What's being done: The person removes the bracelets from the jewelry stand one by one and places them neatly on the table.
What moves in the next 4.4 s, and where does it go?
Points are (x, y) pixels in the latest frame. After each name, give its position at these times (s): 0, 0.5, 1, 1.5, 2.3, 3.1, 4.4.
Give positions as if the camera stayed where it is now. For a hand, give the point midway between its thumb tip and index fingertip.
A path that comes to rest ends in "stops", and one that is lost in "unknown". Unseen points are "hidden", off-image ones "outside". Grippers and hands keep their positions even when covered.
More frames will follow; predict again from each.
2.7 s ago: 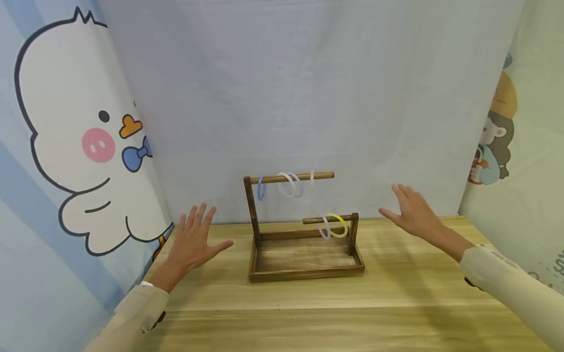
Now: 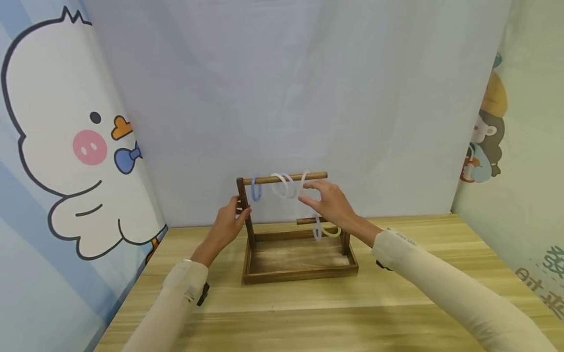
pale pink bracelet: (303, 183) (302, 183) (303, 183) (306, 184) (324, 184) (335, 193) (306, 218)
left hand: (248, 203) (246, 204) (243, 193) stops
right hand: (296, 192) (294, 194) (296, 194) (303, 188) (325, 184) (337, 191) (309, 214)

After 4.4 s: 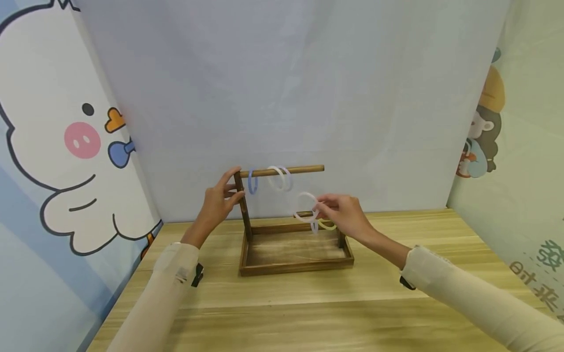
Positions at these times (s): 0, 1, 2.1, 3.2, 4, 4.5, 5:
pale pink bracelet: (306, 207) (268, 254) (253, 285) (253, 289) stops
right hand: (309, 203) (275, 245) (260, 272) (263, 273) (272, 246) (279, 218) (288, 203)

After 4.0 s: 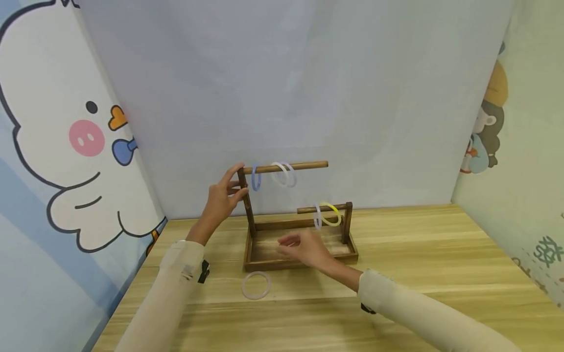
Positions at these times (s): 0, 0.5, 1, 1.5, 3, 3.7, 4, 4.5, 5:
lavender bracelet: (288, 175) (288, 175) (288, 175) (288, 175) (299, 175) (311, 174) (318, 173) (335, 175) (332, 181)
right hand: (275, 242) (282, 214) (290, 199) (294, 185) (300, 179) (313, 178) (321, 177) (336, 176) (334, 182)

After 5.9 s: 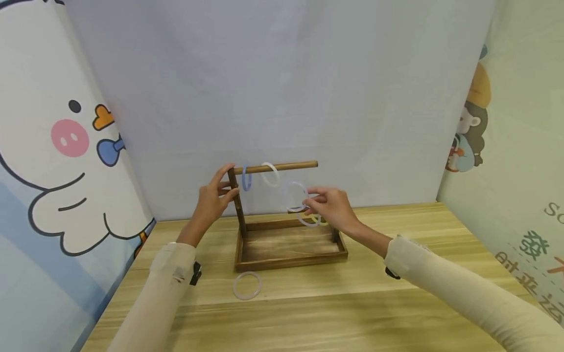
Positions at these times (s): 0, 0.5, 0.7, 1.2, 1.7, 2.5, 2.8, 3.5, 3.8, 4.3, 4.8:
lavender bracelet: (295, 197) (283, 210) (278, 219) (272, 242) (272, 265) (274, 278) (275, 281) stops
right hand: (299, 195) (289, 208) (285, 215) (280, 234) (279, 255) (281, 268) (281, 269) (283, 271) (284, 268) (284, 257) (280, 232)

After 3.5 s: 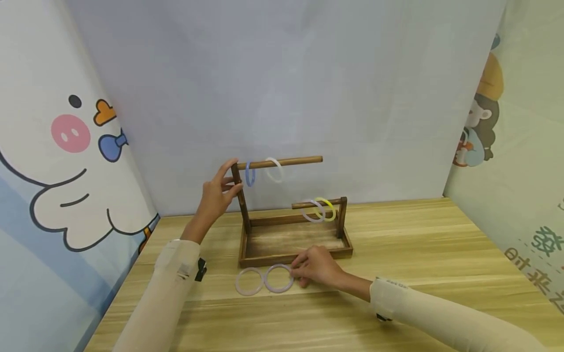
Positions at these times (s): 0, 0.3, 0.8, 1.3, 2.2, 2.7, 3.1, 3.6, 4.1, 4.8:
white bracelet: (274, 170) (274, 170) (274, 170) (274, 170) (274, 170) (274, 170) (276, 170) (275, 171) (277, 171) (286, 171)
right hand: (287, 267) (288, 265) (288, 253) (284, 228) (283, 185) (281, 181) (278, 177) (278, 174) (279, 173) (289, 173)

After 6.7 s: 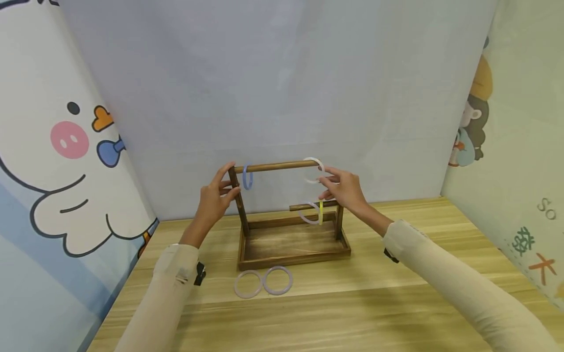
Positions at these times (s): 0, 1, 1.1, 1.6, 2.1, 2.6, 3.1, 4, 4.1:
white bracelet: (313, 170) (326, 169) (327, 170) (328, 176) (325, 182) (323, 187) (321, 196) (312, 223) (311, 230)
right hand: (314, 173) (326, 173) (327, 174) (327, 179) (325, 187) (324, 191) (323, 199) (315, 223) (315, 228)

